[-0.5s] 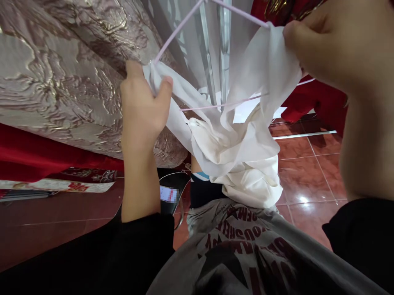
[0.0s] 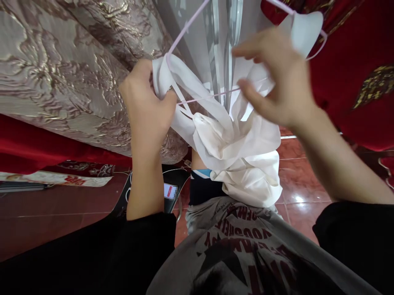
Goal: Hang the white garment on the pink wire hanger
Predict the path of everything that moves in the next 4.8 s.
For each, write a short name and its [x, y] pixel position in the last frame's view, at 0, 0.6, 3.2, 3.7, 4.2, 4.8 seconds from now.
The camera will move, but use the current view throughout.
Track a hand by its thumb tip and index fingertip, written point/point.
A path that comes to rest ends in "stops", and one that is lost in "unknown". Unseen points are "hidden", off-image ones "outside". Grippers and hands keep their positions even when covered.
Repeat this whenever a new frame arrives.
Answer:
white garment: [239, 149] [236, 152] [251, 145] [253, 150] [236, 152] [226, 153]
pink wire hanger: [234, 55] [238, 57] [223, 64] [218, 67] [234, 65] [250, 54]
right hand: [241, 78]/[232, 58] [226, 108]/[219, 105] [319, 48]/[307, 70] outside [240, 100]/[233, 106] [244, 102]/[241, 104]

